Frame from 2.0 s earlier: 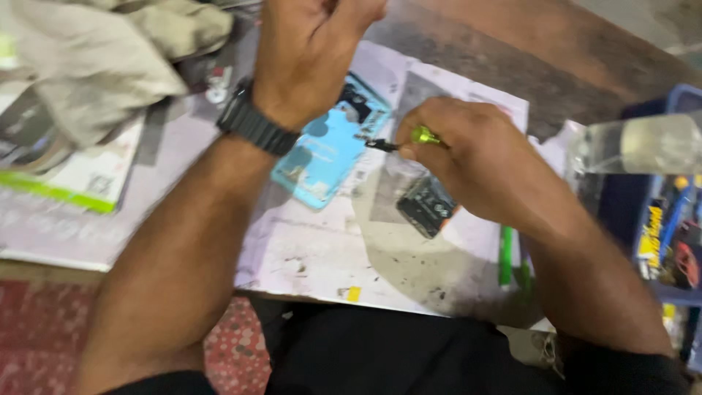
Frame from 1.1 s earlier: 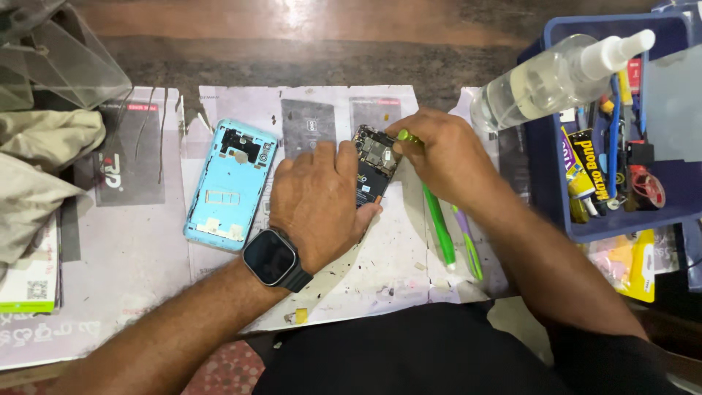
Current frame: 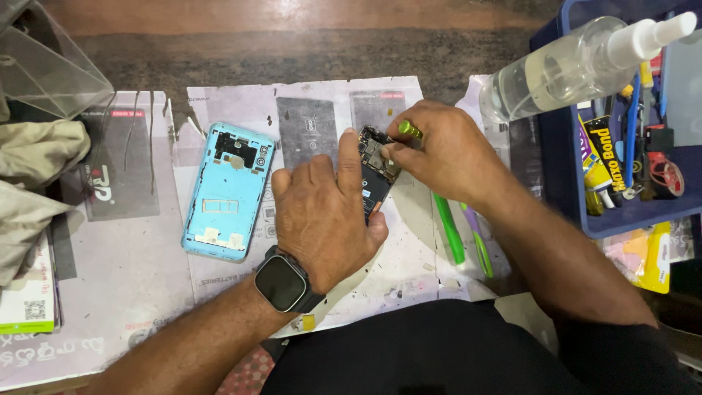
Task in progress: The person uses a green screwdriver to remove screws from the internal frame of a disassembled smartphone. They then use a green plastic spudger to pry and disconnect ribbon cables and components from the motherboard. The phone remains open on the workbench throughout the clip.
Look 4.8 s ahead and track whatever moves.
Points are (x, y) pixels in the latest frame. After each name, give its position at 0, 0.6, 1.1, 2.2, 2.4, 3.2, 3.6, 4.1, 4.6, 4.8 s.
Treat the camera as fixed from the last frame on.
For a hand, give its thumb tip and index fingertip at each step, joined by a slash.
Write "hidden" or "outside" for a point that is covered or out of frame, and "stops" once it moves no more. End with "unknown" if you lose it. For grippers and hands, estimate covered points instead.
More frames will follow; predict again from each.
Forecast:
opened black smartphone body with battery: (373, 179) (373, 170) (363, 203) (366, 201) (366, 201) (365, 200) (367, 199) (369, 202) (363, 205) (361, 205)
yellow-green screwdriver: (409, 131) (419, 128) (447, 129) (472, 176) (472, 175) (468, 179) (467, 162) (460, 160) (442, 168) (438, 171)
small black phone component: (380, 136) (383, 131) (385, 152) (395, 165) (394, 164) (381, 162) (379, 159) (377, 156) (371, 151) (368, 152)
left hand: (376, 215)/(345, 131) (366, 209)/(351, 124) (373, 186)/(363, 137) (375, 175)/(368, 166) (375, 170)/(368, 163) (378, 186)/(376, 153) (377, 183)/(376, 148) (374, 181)/(372, 145) (367, 179)/(365, 144) (367, 179)/(365, 145)
right hand: (388, 153)/(391, 136) (391, 153)/(392, 139) (397, 166)/(398, 147) (398, 183)/(406, 147) (400, 184)/(406, 147) (397, 175)/(402, 161) (401, 169)/(401, 160) (397, 167)/(398, 156) (387, 162)/(388, 147) (385, 166)/(382, 145)

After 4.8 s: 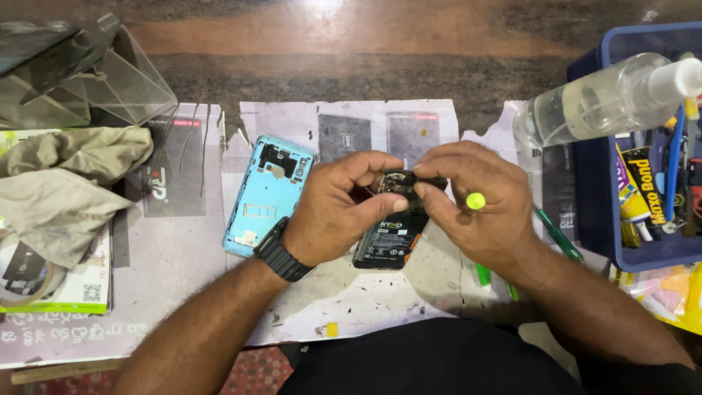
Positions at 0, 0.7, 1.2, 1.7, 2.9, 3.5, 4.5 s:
opened black smartphone body with battery: (392, 222) (387, 225) (394, 222) (408, 229) (406, 235) stops
yellow-green screwdriver: (474, 202) (471, 202) (531, 163) (491, 181) (480, 188) (492, 190) (528, 225)
small black phone component: (405, 177) (403, 179) (452, 149) (424, 171) (420, 191) hidden (435, 242)
left hand: (401, 203)/(401, 169) (401, 204)/(400, 170) (398, 201)/(399, 167) (409, 215)/(409, 181) (413, 223)/(417, 188) (406, 220)/(410, 187) (408, 211)/(412, 203)
right hand: (420, 192)/(419, 172) (419, 198)/(419, 183) (465, 166)/(464, 140) (438, 195)/(434, 189) (435, 203)/(430, 201) (440, 186)/(437, 179) (502, 233)/(494, 217)

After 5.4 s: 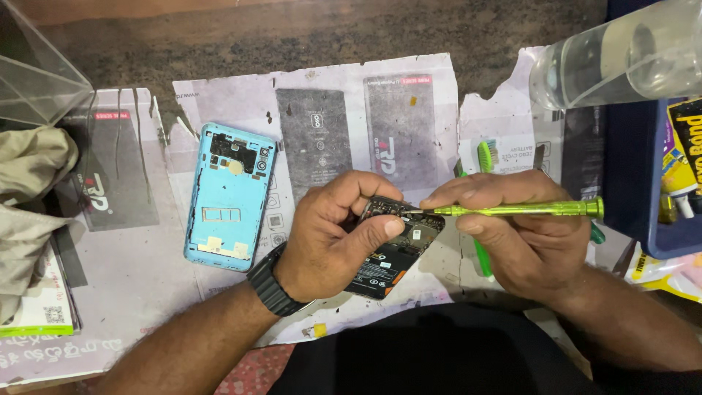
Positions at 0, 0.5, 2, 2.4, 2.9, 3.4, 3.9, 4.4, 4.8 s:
opened black smartphone body with battery: (393, 249) (391, 250) (385, 254) (385, 253) (376, 254) (372, 253) (369, 255) stops
yellow-green screwdriver: (507, 210) (504, 212) (488, 220) (528, 203) (444, 234) (452, 232) (452, 233) (470, 219) (475, 212)
left hand: (398, 224)/(397, 206) (397, 224)/(396, 206) (394, 219)/(391, 208) (391, 218)/(389, 204) (389, 227)/(390, 189) (389, 227)/(387, 189) (389, 225)/(386, 190) (390, 221)/(388, 202) (387, 215)/(388, 203)
right hand: (468, 222)/(476, 200) (469, 224)/(472, 203) (455, 229)/(458, 212) (498, 212)/(492, 196) (416, 240)/(408, 208) (409, 235)/(401, 207) (405, 237)/(400, 208) (412, 241)/(411, 214) (415, 250)/(407, 208)

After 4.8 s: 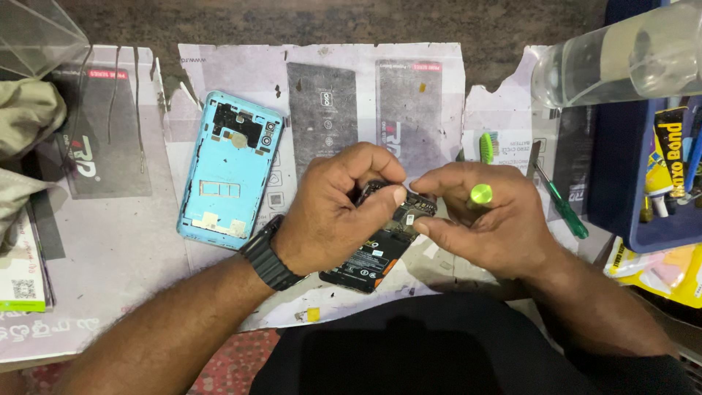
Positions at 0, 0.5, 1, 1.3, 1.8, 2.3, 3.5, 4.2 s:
opened black smartphone body with battery: (378, 239) (391, 228) (386, 225) (389, 222) (389, 226) stops
yellow-green screwdriver: (480, 195) (501, 188) (571, 183) (684, 246) (451, 223) (453, 239) stops
green utility knife: (495, 221) (495, 221) (495, 221) (495, 221) (495, 221) (474, 198) (539, 228) (535, 230)
left hand: (397, 194)/(399, 182) (394, 211)/(401, 191) (394, 202)/(401, 182) (396, 179)/(400, 173) (395, 179)/(401, 173) (383, 182)/(400, 179) (392, 189)/(398, 185) (391, 188)/(399, 188)
right hand: (422, 230)/(417, 188) (435, 216)/(437, 183) (545, 193)/(500, 183) (627, 245)/(631, 215) (438, 241)/(453, 198) (474, 233)/(463, 192) (480, 209)/(478, 184) (473, 210)/(469, 190)

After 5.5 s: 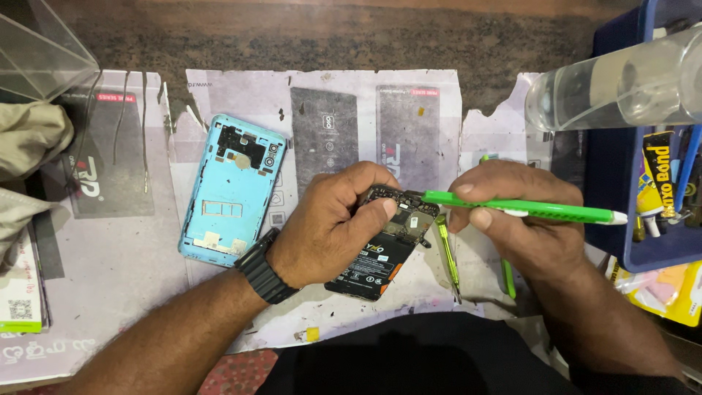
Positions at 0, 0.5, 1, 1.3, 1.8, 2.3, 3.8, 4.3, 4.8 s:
green utility knife: (520, 208) (523, 216) (521, 199) (519, 190) (518, 193) (519, 205) (541, 211) (526, 239) (452, 225)
left hand: (389, 205)/(394, 203) (393, 212)/(398, 206) (394, 212)/(399, 206) (395, 211)/(398, 206) (404, 211)/(400, 205) (403, 209)/(397, 206) (394, 211)/(397, 206) (387, 208)/(387, 185) (385, 208)/(383, 187)
right hand: (475, 215)/(465, 192) (476, 225)/(470, 201) (484, 213)/(468, 196) (484, 205)/(468, 188) (483, 208)/(463, 187) (476, 214)/(462, 192) (493, 207)/(487, 180) (479, 204)/(467, 194) (409, 218)/(406, 193)

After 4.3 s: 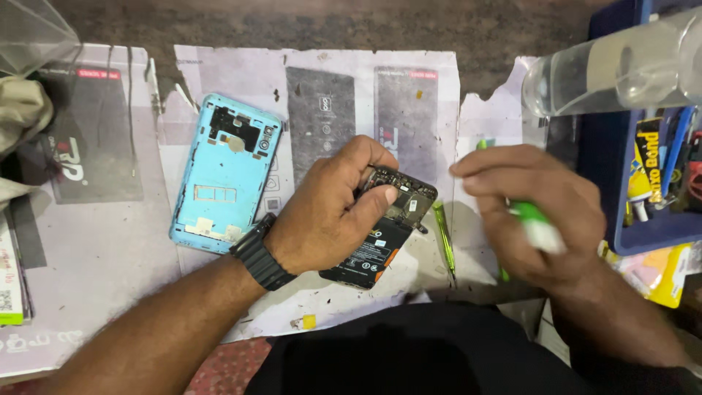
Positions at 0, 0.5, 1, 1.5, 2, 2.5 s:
opened black smartphone body with battery: (378, 228) (370, 233) stops
green utility knife: (532, 223) (454, 211) (441, 199) (437, 198) (446, 200) (467, 177)
right hand: (484, 188)/(474, 177) (410, 204)/(408, 178) (401, 193)/(410, 179) (403, 192)/(410, 181) (407, 195)/(415, 185) (415, 185)/(412, 175)

